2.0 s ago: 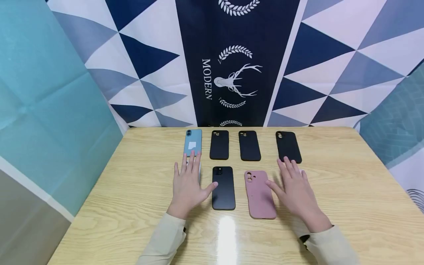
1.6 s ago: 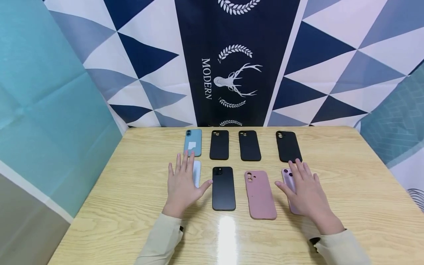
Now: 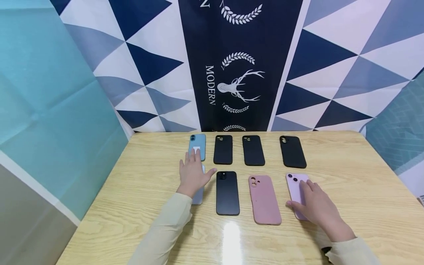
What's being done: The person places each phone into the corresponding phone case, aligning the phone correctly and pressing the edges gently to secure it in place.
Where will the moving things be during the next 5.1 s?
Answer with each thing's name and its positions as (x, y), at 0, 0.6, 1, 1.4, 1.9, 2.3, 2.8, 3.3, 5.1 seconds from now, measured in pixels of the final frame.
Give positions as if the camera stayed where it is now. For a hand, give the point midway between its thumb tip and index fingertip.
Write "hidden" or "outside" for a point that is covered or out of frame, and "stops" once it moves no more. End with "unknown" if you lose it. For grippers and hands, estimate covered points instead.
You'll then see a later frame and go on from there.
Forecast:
left hand: (214, 158) (227, 148) (231, 150) (231, 151) (233, 156) (233, 157) (233, 156) (233, 158) (220, 155)
right hand: (302, 193) (310, 203) (309, 204) (309, 204) (308, 204) (309, 204) (310, 206) (311, 203) (318, 187)

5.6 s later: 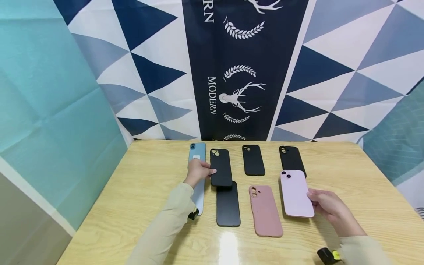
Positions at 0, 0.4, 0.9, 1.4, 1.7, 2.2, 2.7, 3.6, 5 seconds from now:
pale pink phone: (299, 195) (296, 192) (289, 191) (286, 191) (284, 191) (283, 192) (282, 191) (281, 191) (275, 189)
black phone case with diagonal lens holes: (221, 167) (220, 172) (219, 176) (221, 179) (223, 180) (227, 180) (229, 180) (232, 178) (236, 180)
left hand: (220, 169) (219, 174) (218, 177) (220, 180) (222, 181) (226, 181) (227, 181) (231, 179) (235, 181)

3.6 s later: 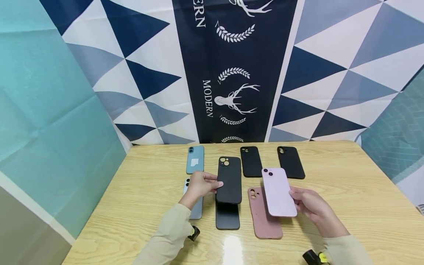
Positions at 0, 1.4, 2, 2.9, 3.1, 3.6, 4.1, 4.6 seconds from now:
pale pink phone: (279, 191) (273, 189) (270, 189) (260, 188) stops
black phone case with diagonal lens holes: (229, 180) (233, 181) (237, 183) (239, 184) (240, 183) (242, 184) stops
left hand: (228, 181) (232, 182) (235, 184) (237, 185) (238, 184) (240, 186) stops
right hand: (295, 191) (288, 189) (284, 189) (274, 188) (272, 186) (268, 186) (264, 186) (264, 186)

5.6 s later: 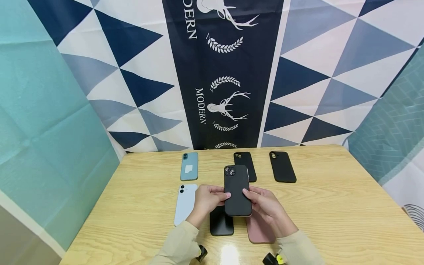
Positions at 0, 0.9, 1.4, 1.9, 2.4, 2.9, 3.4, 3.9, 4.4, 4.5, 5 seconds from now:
black phone case with diagonal lens holes: (238, 190) (240, 187) (239, 187) (233, 180) (233, 181) (229, 187) (234, 195) (235, 199) (231, 204) (230, 204) (233, 210)
right hand: (250, 188) (253, 187) (251, 187) (247, 197) (247, 199) (242, 202) (248, 188) (249, 191) (243, 194) (243, 191) (248, 184)

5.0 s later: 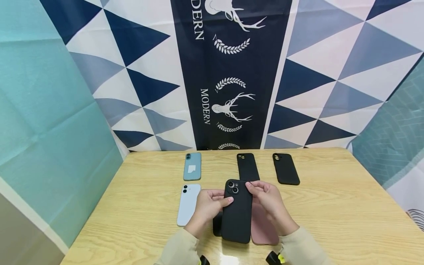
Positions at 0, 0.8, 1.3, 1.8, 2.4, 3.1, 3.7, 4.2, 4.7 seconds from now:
black phone case with diagonal lens holes: (237, 211) (236, 212) (236, 213) (229, 197) (233, 190) (236, 182) (228, 171) (221, 166) (219, 164)
left hand: (238, 197) (236, 184) (234, 185) (225, 171) (229, 176) (236, 187) (229, 174) (221, 168) (217, 165)
right hand: (252, 185) (250, 185) (248, 186) (243, 195) (243, 196) (249, 188) (256, 184) (279, 177) (291, 172)

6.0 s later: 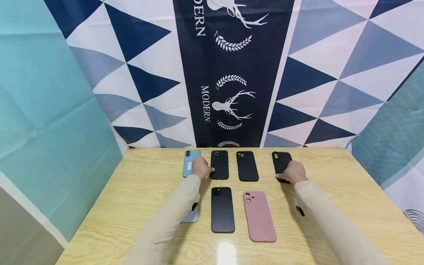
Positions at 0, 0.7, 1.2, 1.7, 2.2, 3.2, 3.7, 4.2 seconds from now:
pale blue phone: (191, 211) (191, 211) (189, 200) (190, 200) (191, 199) (189, 204) (187, 204) (189, 197)
black phone case with vertical lens holes: (284, 166) (284, 167) (284, 166) (283, 167) (282, 165) (282, 169) (278, 172) hidden
left hand: (218, 170) (197, 200) (198, 206) (197, 206) (196, 204) (196, 203) (190, 199) (191, 197)

